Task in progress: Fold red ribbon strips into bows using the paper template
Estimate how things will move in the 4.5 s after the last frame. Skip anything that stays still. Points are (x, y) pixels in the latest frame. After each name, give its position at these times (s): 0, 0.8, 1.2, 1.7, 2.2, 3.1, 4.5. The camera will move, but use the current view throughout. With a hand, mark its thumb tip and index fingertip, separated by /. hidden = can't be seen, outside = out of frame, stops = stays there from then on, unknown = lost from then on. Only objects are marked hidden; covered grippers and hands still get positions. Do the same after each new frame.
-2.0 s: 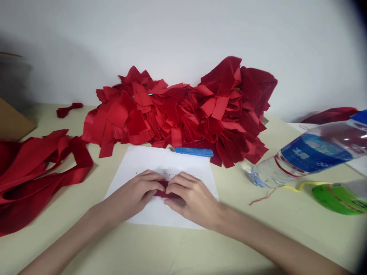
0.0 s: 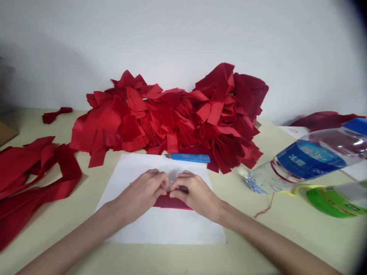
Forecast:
red ribbon strip bow: (169, 200) (169, 198) (172, 198) (181, 180) (172, 206) (172, 204) (172, 202)
left hand: (160, 187)/(165, 191) (166, 190)/(168, 195) (168, 189)/(169, 199) (164, 188)/(169, 189) (167, 211)/(170, 221) (167, 200)/(168, 206) (163, 198)/(167, 205)
right hand: (171, 193)/(171, 196) (177, 191)/(172, 187) (177, 192)/(173, 193) (194, 181)/(196, 183) (179, 213)/(181, 219) (177, 199)/(178, 196) (177, 196)/(175, 195)

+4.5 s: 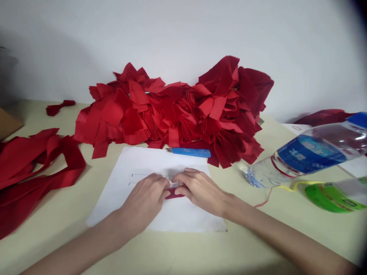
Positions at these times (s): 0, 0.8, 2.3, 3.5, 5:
red ribbon strip bow: (173, 193) (174, 192) (168, 199) (170, 197) (174, 202)
thin reddish thread: (265, 201) (265, 201) (265, 201) (265, 201) (269, 192)
left hand: (164, 189)/(168, 195) (164, 198)/(163, 207) (161, 197)/(160, 207) (160, 198)/(159, 207) (175, 194)/(175, 210)
right hand: (177, 187)/(176, 187) (179, 198)/(183, 200) (172, 197)/(177, 196) (169, 200)/(171, 195) (261, 213)/(252, 204)

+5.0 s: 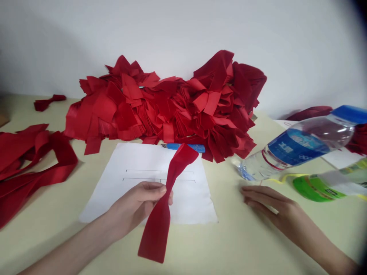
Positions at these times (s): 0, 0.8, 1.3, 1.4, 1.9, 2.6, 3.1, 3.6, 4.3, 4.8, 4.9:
red ribbon strip bow: (167, 195) (161, 189) (157, 181) (158, 182) (164, 186) (165, 185) (166, 190) (162, 186) (163, 193) (173, 253) (170, 224)
clear water bottle with blue label: (294, 147) (297, 152) (292, 157) (292, 157) (289, 155) (288, 155) (289, 156) (290, 156) (290, 156) (287, 160) (286, 160)
thin reddish thread: (259, 184) (176, 188) (221, 177) (222, 177) (222, 180) (222, 181) (223, 181) (226, 178) (234, 188) (239, 194) (237, 193)
left hand: (169, 187)/(168, 202) (161, 181)/(168, 182) (158, 176)/(164, 175) (159, 177)/(164, 176) (164, 182)/(165, 185) (166, 185)/(166, 190) (169, 191)/(169, 191) (163, 180)/(165, 184) (164, 188)/(167, 196) (177, 251)/(175, 250) (174, 223)/(173, 227)
right hand: (251, 203)/(243, 196) (182, 185)/(183, 193) (171, 173)/(175, 169) (170, 173)/(176, 170) (169, 179)/(178, 175) (169, 181)/(177, 180) (170, 185)/(176, 181) (170, 180)/(169, 181) (174, 187)/(175, 194) (184, 236)/(184, 240) (190, 222)/(186, 227)

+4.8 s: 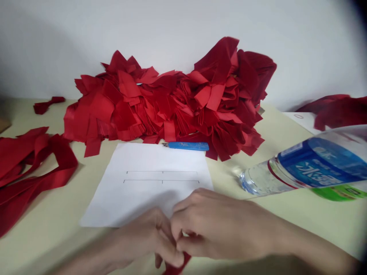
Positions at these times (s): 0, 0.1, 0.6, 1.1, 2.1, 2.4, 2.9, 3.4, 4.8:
red ribbon strip bow: (177, 264) (173, 231) (169, 221) (186, 268) (166, 213) (219, 253) (168, 200) (197, 255) (167, 199)
clear water bottle with blue label: (313, 164) (311, 164) (313, 165) (312, 167) (306, 166) (305, 166) (303, 166) (300, 169) (296, 175)
thin reddish thread: (248, 198) (245, 197) (213, 225) (175, 258) (181, 261) (183, 262) (174, 204) (179, 248) hidden
left hand: (181, 261)/(178, 260) (177, 229)/(176, 235) (170, 220)/(174, 233) outside (169, 212)/(170, 225) outside (169, 195)/(170, 209) (180, 255)/(178, 266) (167, 193)/(170, 205)
right hand: (188, 244)/(188, 249) (194, 229)/(190, 235) (181, 214)/(178, 219) (181, 252)/(181, 258) (178, 216)/(176, 216) (184, 249)/(181, 246) (186, 201)/(182, 214) (184, 243)/(184, 247) (170, 193)/(172, 201)

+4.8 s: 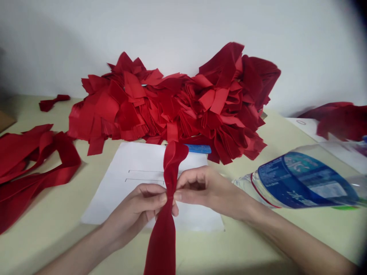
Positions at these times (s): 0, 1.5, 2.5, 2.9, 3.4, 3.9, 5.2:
red ribbon strip bow: (170, 200) (169, 198) (157, 182) (157, 181) (150, 177) (163, 185) (168, 190)
blue utility knife: (194, 149) (187, 148) (181, 162) (180, 172) (196, 165) (186, 158) (195, 158)
clear water bottle with blue label: (301, 181) (272, 147) stops
thin reddish thread: hidden hidden (167, 180) (164, 182) (157, 177) (169, 181) (217, 177)
left hand: (170, 194)/(173, 207) (172, 192)/(170, 200) (160, 176)/(156, 188) (160, 174)/(155, 186) (155, 172)/(153, 180) (163, 178)/(167, 185) (168, 184)/(173, 182)
right hand: (173, 195)/(175, 203) (189, 154)/(193, 141) (181, 169)/(180, 160) (181, 174)/(178, 168) (197, 167)/(186, 170) (182, 167)/(178, 158) (174, 180)/(174, 186)

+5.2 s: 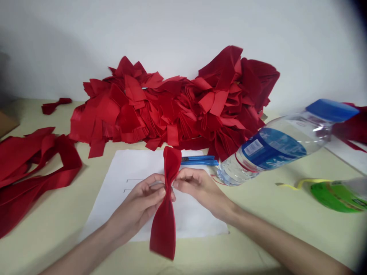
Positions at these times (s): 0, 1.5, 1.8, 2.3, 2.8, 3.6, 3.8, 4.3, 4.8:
red ribbon strip bow: (169, 192) (166, 189) (168, 190) (166, 191) (167, 194) (165, 185) (167, 176) (170, 170) (166, 170)
left hand: (168, 187)/(173, 184) (167, 188)/(166, 191) (168, 187)/(170, 187) (169, 190)/(170, 186) (171, 194)/(174, 189) (158, 193)/(163, 181) (150, 180)/(149, 180) (140, 174)/(138, 175) (135, 170)/(136, 167)
right hand: (174, 183)/(174, 189) (172, 187)/(173, 189) (173, 187)/(173, 189) (171, 187)/(171, 191) (169, 193)/(173, 194) (185, 168)/(181, 170) (192, 158)/(185, 160) (193, 163)/(194, 163) (191, 168)/(192, 167)

